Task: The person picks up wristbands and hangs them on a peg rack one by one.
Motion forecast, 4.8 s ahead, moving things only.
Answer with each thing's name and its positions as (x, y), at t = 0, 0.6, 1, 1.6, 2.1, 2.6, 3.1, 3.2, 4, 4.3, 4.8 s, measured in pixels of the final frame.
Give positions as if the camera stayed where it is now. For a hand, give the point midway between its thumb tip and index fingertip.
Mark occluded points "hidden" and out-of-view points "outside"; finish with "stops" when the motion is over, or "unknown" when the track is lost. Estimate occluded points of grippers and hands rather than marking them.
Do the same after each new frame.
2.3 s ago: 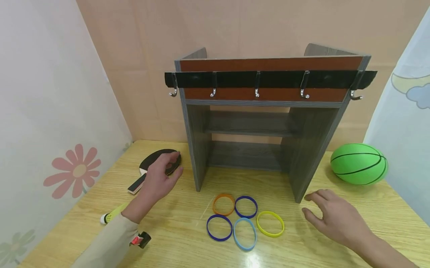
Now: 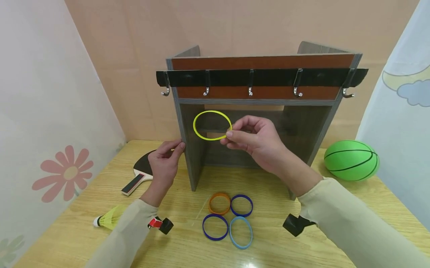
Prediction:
yellow wristband: (212, 125) (178, 109) (173, 102) (175, 108) stops
right hand: (233, 133) (202, 119) (193, 112) (192, 117) (200, 127) (227, 166) (242, 189) (245, 193) (257, 206) stops

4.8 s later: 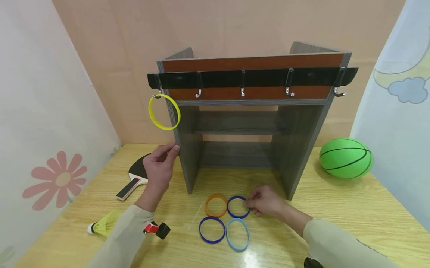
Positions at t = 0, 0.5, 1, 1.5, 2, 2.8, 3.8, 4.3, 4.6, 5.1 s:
dark blue wristband: (238, 207) (240, 205) (246, 202) (248, 195) (246, 176) (235, 145) (206, 105) (206, 108) (204, 110) (200, 111)
right hand: (250, 207) (252, 205) (259, 201) (264, 199) (267, 183) (258, 148) (228, 111) (224, 116) (223, 119) (230, 132)

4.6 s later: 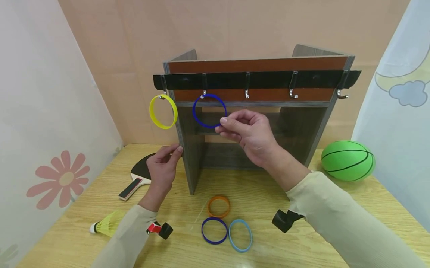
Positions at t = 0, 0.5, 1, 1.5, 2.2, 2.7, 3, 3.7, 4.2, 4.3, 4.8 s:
right hand: (228, 119) (234, 132) (250, 163) (263, 202) (257, 228) (252, 231) (252, 231) (254, 229) (257, 227) (258, 227) (262, 228)

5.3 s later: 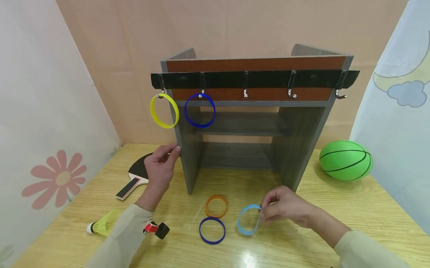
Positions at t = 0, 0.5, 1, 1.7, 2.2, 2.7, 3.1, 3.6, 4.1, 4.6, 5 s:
light blue wristband: (249, 220) (254, 194) (260, 168) (254, 136) (246, 117) (248, 105) (246, 106) (243, 109) stops
right hand: (267, 218) (273, 195) (283, 172) (278, 141) (271, 122) (271, 112) (268, 114) (261, 119) (259, 137) (248, 174) (237, 209)

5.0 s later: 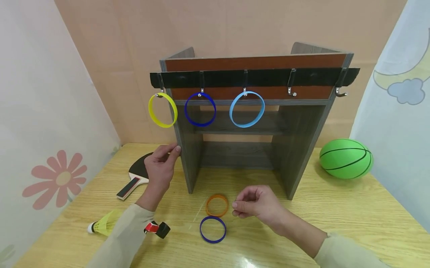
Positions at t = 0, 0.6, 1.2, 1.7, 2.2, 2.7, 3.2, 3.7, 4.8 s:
dark blue wristband: (213, 229) (213, 229) (213, 229) (213, 229) (214, 229) (214, 229) (217, 232) (226, 235) (256, 171)
right hand: (238, 208) (236, 221) (230, 229) (226, 230) (225, 231) (226, 232) (230, 232) (242, 235) (274, 175)

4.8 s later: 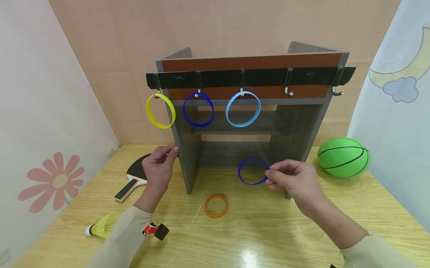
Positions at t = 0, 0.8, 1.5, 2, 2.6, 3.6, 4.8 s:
dark blue wristband: (254, 171) (283, 123) (291, 103) (285, 108) stops
right hand: (272, 175) (304, 128) (313, 113) (307, 116) (301, 131) (249, 193) (229, 206)

